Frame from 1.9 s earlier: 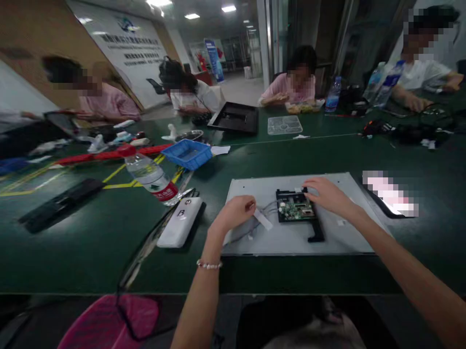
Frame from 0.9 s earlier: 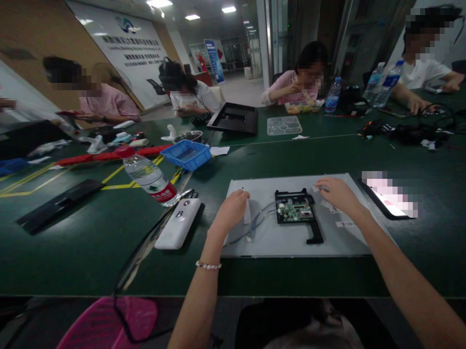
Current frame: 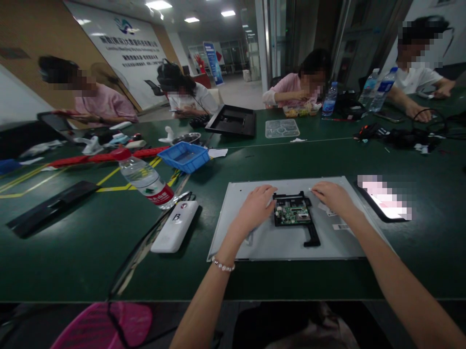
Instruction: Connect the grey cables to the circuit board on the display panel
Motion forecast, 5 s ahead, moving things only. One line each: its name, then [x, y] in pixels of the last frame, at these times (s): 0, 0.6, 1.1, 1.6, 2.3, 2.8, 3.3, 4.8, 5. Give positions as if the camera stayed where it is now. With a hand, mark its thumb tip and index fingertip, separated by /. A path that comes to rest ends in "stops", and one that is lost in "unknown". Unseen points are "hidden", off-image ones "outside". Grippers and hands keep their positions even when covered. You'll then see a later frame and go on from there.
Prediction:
small white tape piece: [310, 189] [309, 189] [293, 194] stops
medium white tape strip: [345, 207] [345, 207] [345, 207] [345, 207] [332, 206] [324, 206] [316, 209] [312, 215] [312, 215]
left hand: [274, 201]/[280, 191] [289, 212]/[285, 189] [289, 211]/[286, 190] [289, 211]/[286, 190] [290, 207]/[288, 190] [302, 216]/[306, 205] [303, 217]/[306, 208] [305, 222]/[313, 217] [306, 222]/[314, 216]
right hand: [315, 192]/[312, 192] [312, 190]/[308, 188] [297, 196]/[294, 198] [297, 196]/[294, 197] [312, 188]/[307, 187] [326, 207]/[325, 205] [318, 208]/[315, 208] [314, 216]/[310, 212] [315, 215]/[311, 211]

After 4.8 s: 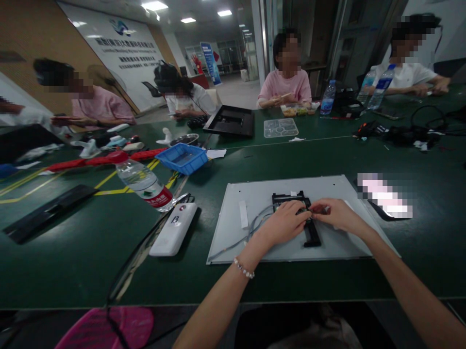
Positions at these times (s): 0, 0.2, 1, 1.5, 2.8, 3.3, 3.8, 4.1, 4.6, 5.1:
long white tape strip: [244, 214] [244, 214] [244, 214] [243, 214] [255, 220] [252, 219] [254, 219] [254, 219] [258, 222] [260, 224]
left hand: [305, 222]/[313, 216] [305, 222]/[314, 215] [250, 199]/[254, 188] [240, 207]/[244, 204] [246, 212]/[248, 214] [246, 213]/[248, 215] [246, 212]/[249, 215] [246, 212]/[252, 206] [256, 228]/[258, 215] [258, 226]/[256, 213]
right hand: [314, 216]/[310, 211] [315, 214]/[310, 210] [318, 208]/[312, 208] [317, 206]/[311, 207] [321, 200]/[315, 195] [267, 236]/[260, 236] [268, 235]/[265, 237] [266, 237]/[262, 237] [263, 264]/[258, 236] [267, 272]/[261, 242]

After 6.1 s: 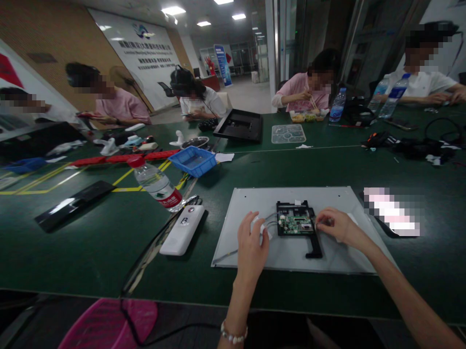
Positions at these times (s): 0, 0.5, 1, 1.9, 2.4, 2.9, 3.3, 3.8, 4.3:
long white tape strip: [264, 230] [258, 224] [258, 224] [262, 229] [261, 227] [255, 224] [254, 230] [251, 239] hidden
small white tape piece: [297, 203] [301, 201] [300, 201] [296, 199] [294, 199] [315, 202] stops
medium white tape strip: [316, 224] [318, 222] [320, 221] [347, 217] stops
left hand: [263, 230]/[267, 222] [298, 204]/[299, 205] [296, 198]/[297, 200] [259, 218]/[260, 212] [252, 218]/[259, 218] [249, 213]/[256, 209] [275, 213]/[280, 196] [290, 237]/[290, 198] [290, 236]/[290, 199]
right hand: [320, 225]/[317, 224] [323, 222]/[321, 222] [325, 221]/[321, 220] [303, 202]/[299, 196] [299, 196]/[300, 201] [323, 203]/[318, 204] stops

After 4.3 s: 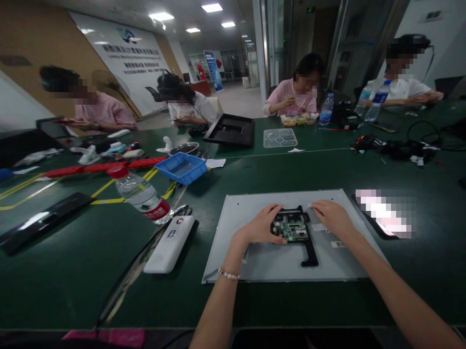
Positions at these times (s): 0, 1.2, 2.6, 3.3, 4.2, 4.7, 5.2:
small white tape piece: [310, 206] [312, 206] [289, 206] stops
medium white tape strip: [342, 222] [342, 222] [342, 222] [342, 222] [316, 227] [312, 229] [310, 229]
right hand: [317, 209]/[311, 208] [317, 211]/[311, 209] [296, 210]/[292, 211] [295, 210]/[291, 211] [321, 226]/[318, 226] [315, 228]/[311, 228] [314, 229]/[309, 227]

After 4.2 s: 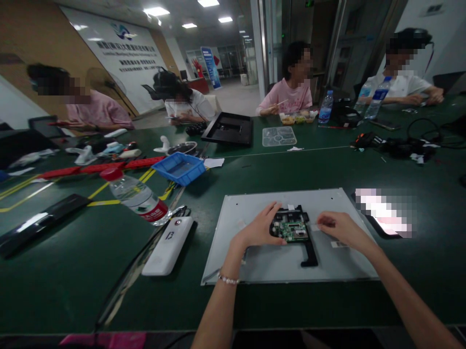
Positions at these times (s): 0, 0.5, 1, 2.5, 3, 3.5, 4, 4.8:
long white tape strip: [243, 254] [243, 254] [243, 254] [243, 254] [243, 254] [250, 233] [251, 235] [245, 230]
medium white tape strip: [316, 227] [311, 230] [310, 230] [310, 231] [311, 230] [312, 231] [313, 231] [344, 223]
left hand: [286, 246]/[282, 204] [295, 233]/[303, 215] [303, 238]/[311, 233] [304, 239]/[311, 233] [290, 222]/[297, 211] [245, 229]/[246, 217] [241, 225]/[246, 224] [239, 216]/[241, 207]
right hand: [321, 227]/[317, 226] [315, 228]/[311, 229] [314, 230]/[309, 227] [314, 231]/[309, 227] [314, 229]/[310, 226] [318, 224]/[312, 224] [315, 233]/[311, 229] [296, 211]/[290, 207]

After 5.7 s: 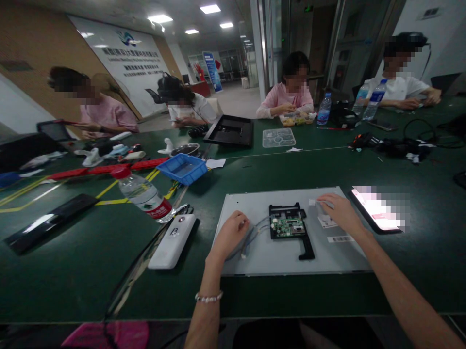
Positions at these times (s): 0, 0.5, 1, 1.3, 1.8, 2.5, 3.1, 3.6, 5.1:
long white tape strip: [246, 228] [238, 223] [240, 218] stops
left hand: [249, 221]/[250, 227] [234, 215]/[235, 213] [241, 218]/[240, 205] [247, 210]/[249, 199] [281, 215]/[281, 192] [282, 242]/[277, 201] stops

